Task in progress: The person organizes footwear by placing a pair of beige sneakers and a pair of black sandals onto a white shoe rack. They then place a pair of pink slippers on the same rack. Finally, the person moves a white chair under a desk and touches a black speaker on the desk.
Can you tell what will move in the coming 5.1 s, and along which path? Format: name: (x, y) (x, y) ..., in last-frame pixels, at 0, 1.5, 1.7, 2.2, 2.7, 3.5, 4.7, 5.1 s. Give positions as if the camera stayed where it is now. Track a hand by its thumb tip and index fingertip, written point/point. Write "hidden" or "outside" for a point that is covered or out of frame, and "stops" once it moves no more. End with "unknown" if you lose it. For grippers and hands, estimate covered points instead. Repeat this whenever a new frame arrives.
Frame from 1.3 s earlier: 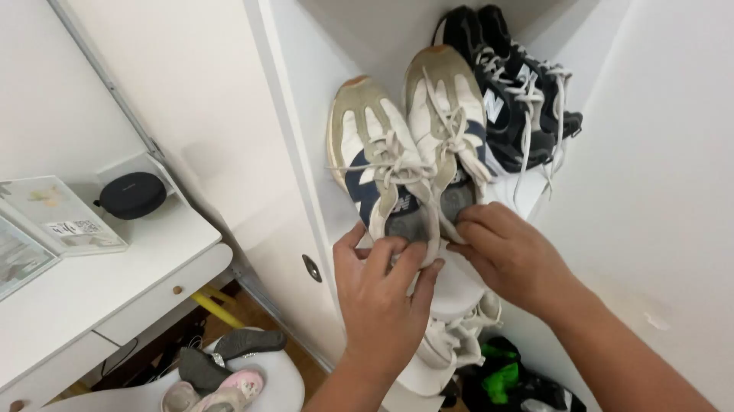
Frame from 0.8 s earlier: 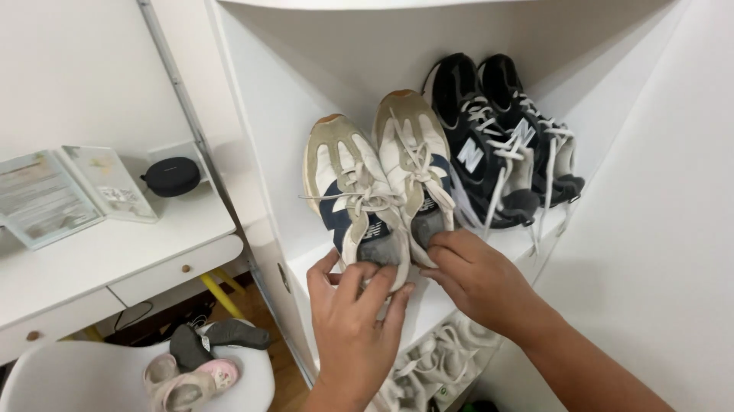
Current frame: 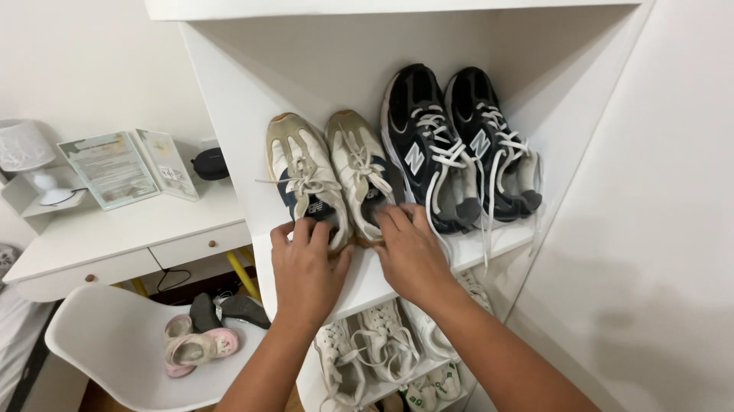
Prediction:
beige and navy sneaker: (306, 181) (322, 187) (325, 186) stops
beige and navy sneaker: (364, 174) (378, 176) (382, 173) (385, 176) (389, 174) (389, 174) hidden hidden
left hand: (348, 251)/(329, 228) (364, 262)/(288, 195) (365, 260)/(292, 194) (374, 262)/(307, 198) (373, 272)/(315, 211) (308, 358)/(256, 306) outside outside
right hand: (378, 250)/(378, 213) (377, 241)/(395, 206) (379, 239)/(395, 215) (380, 244)/(402, 207) (379, 275)/(388, 224) (327, 369)/(320, 288) outside outside

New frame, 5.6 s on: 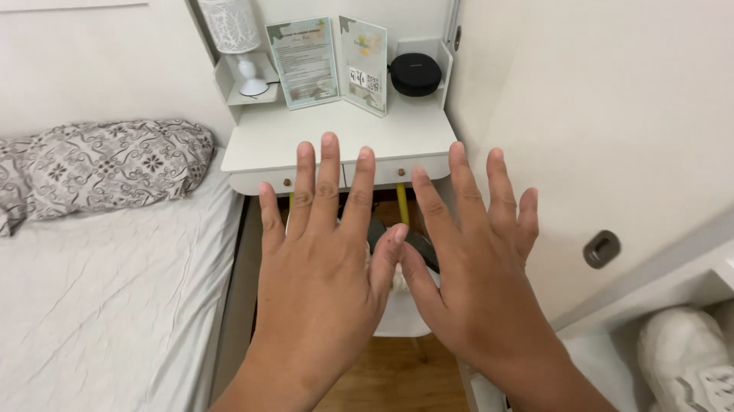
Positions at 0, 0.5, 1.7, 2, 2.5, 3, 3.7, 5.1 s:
left hand: (398, 231)/(362, 156) (326, 156)/(315, 99) (350, 111)/(374, 67) (349, 120)/(380, 80) (352, 141)/(387, 104) (360, 147)/(390, 117) (385, 166)/(404, 139) (389, 227)/(411, 204)
right hand: (403, 250)/(420, 177) (348, 176)/(375, 130) (355, 137)/(392, 116) (337, 146)/(368, 123) (337, 166)/(368, 145) (345, 171)/(374, 156) (361, 180)/(387, 174) (375, 252)/(402, 244)

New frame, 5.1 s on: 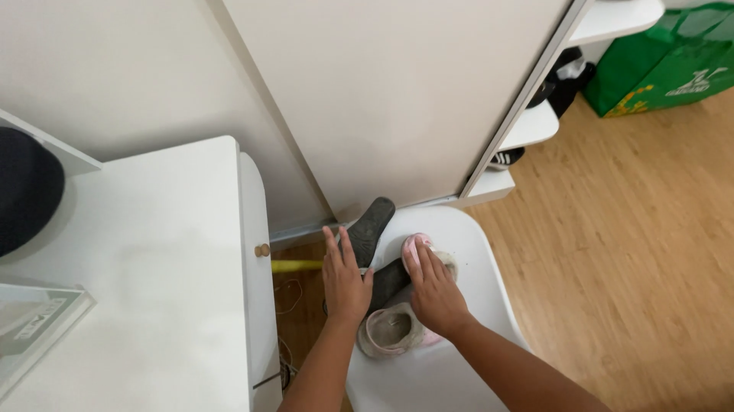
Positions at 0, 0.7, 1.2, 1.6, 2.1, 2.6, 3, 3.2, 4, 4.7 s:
black sandal with silver strap: (367, 232) (367, 232) (363, 235) (372, 202) (437, 165) (536, 173) (607, 168) (701, 276) outside outside
black sandal with silver strap: (388, 282) (388, 282) (368, 301) (334, 270) (505, 238) outside outside outside outside outside
left hand: (371, 270)/(339, 226) (381, 263)/(356, 223) (367, 266)/(336, 241) (366, 231)/(361, 213) (407, 220)/(416, 200) (514, 199)/(534, 198) (575, 162)/(622, 113) (665, 202)/(644, 125) outside/(715, 143) outside
right hand: (417, 294)/(410, 248) (397, 288)/(384, 258) (386, 297)/(377, 271) (372, 280)/(370, 267) (484, 276)/(530, 258) (661, 210)/(639, 150) (699, 163)/(640, 119) (697, 127)/(686, 98) outside outside

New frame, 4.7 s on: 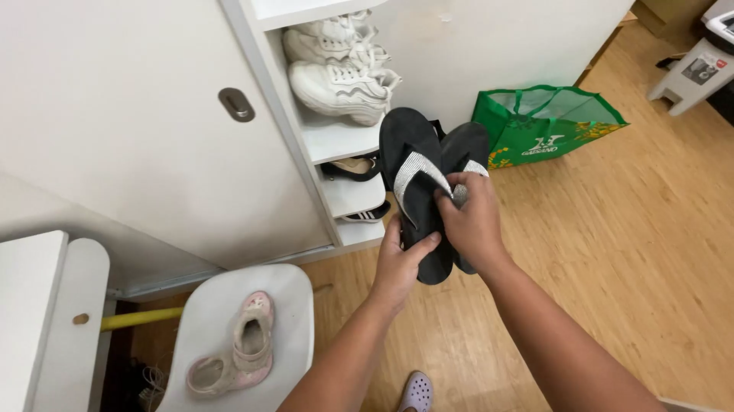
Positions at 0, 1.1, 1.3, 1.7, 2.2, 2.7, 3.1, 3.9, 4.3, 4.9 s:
black sandal with silver strap: (467, 160) (499, 81) (504, 74) (476, 137) (460, 124) (468, 93) (469, 96) (461, 105) (447, 90) (438, 129)
black sandal with silver strap: (415, 192) (509, 100) (519, 94) (516, 99) (487, 84) (481, 66) (476, 66) (469, 64) (463, 48) (459, 58)
left hand: (437, 234)/(418, 206) (496, 153)/(486, 137) (508, 140)/(493, 129) (478, 146)/(465, 147) (460, 135)/(456, 139) (476, 99)/(474, 105) (473, 100)/(468, 104) (466, 109)/(459, 113) (453, 98)/(442, 101) (447, 137)/(439, 140)
right hand: (438, 198)/(452, 179) (523, 89)/(512, 91) (529, 85)/(518, 89) (519, 86)/(507, 94) (497, 73)/(489, 72) (485, 52)/(478, 55) (482, 52)/(472, 64) (492, 84)/(473, 54) (480, 73)/(470, 42) (475, 80)/(464, 50)

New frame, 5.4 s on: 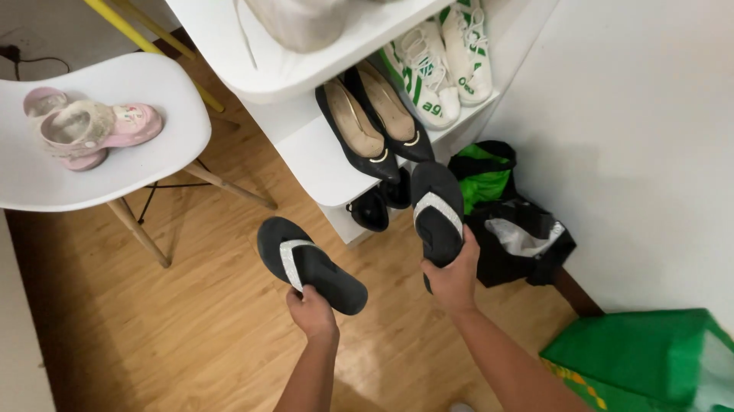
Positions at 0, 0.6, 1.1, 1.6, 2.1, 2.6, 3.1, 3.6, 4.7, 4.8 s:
black sandal with silver strap: (310, 265) (362, 233) (373, 227) (384, 229) (389, 230) (387, 206) (391, 196) (395, 189) (388, 183) (387, 183)
black sandal with silver strap: (437, 217) (401, 207) (413, 199) (422, 219) (419, 218) (408, 180) (406, 177) (411, 164) stops
left hand: (305, 285)/(304, 281) (354, 243)/(349, 237) (365, 237)/(361, 231) (377, 239)/(372, 228) (382, 235)/(370, 227) (387, 215)/(381, 207) (391, 209)/(378, 199) (395, 200)/(385, 191) (390, 204)/(372, 183) (389, 203)/(374, 183)
right hand: (424, 259)/(465, 224) (395, 235)/(421, 207) (404, 209)/(418, 202) (414, 230)/(425, 226) (413, 229)/(418, 231) (407, 201)/(432, 178) (410, 199)/(413, 184) (410, 173)/(416, 173) (396, 175)/(399, 172) (396, 176)/(398, 173)

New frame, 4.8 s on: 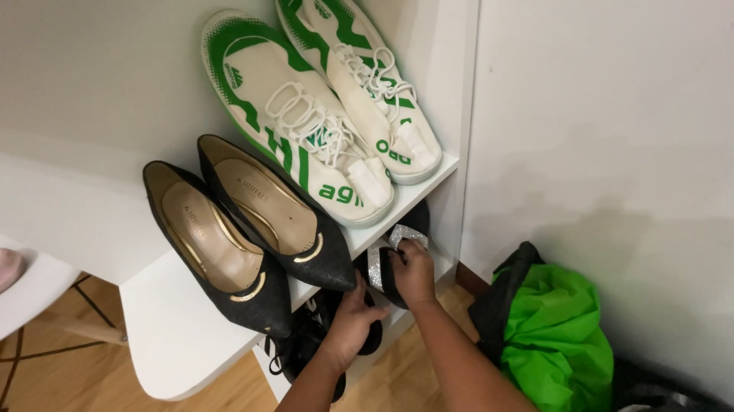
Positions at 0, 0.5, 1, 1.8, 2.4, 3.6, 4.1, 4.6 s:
black sandal with silver strap: (378, 270) (378, 274) (376, 278) (373, 269) (380, 252) hidden hidden hidden
black sandal with silver strap: (411, 233) (404, 254) (405, 250) (399, 252) (403, 239) (403, 239) hidden hidden
left hand: (386, 308)/(358, 270) (400, 312)/(388, 279) (379, 301)/(378, 269) (378, 295)/(357, 260) (418, 306)/(413, 253) unknown
right hand: (393, 252)/(397, 247) (394, 267)/(392, 249) (390, 265)/(390, 245) (375, 292)/(388, 238) (436, 292)/(437, 241) unknown

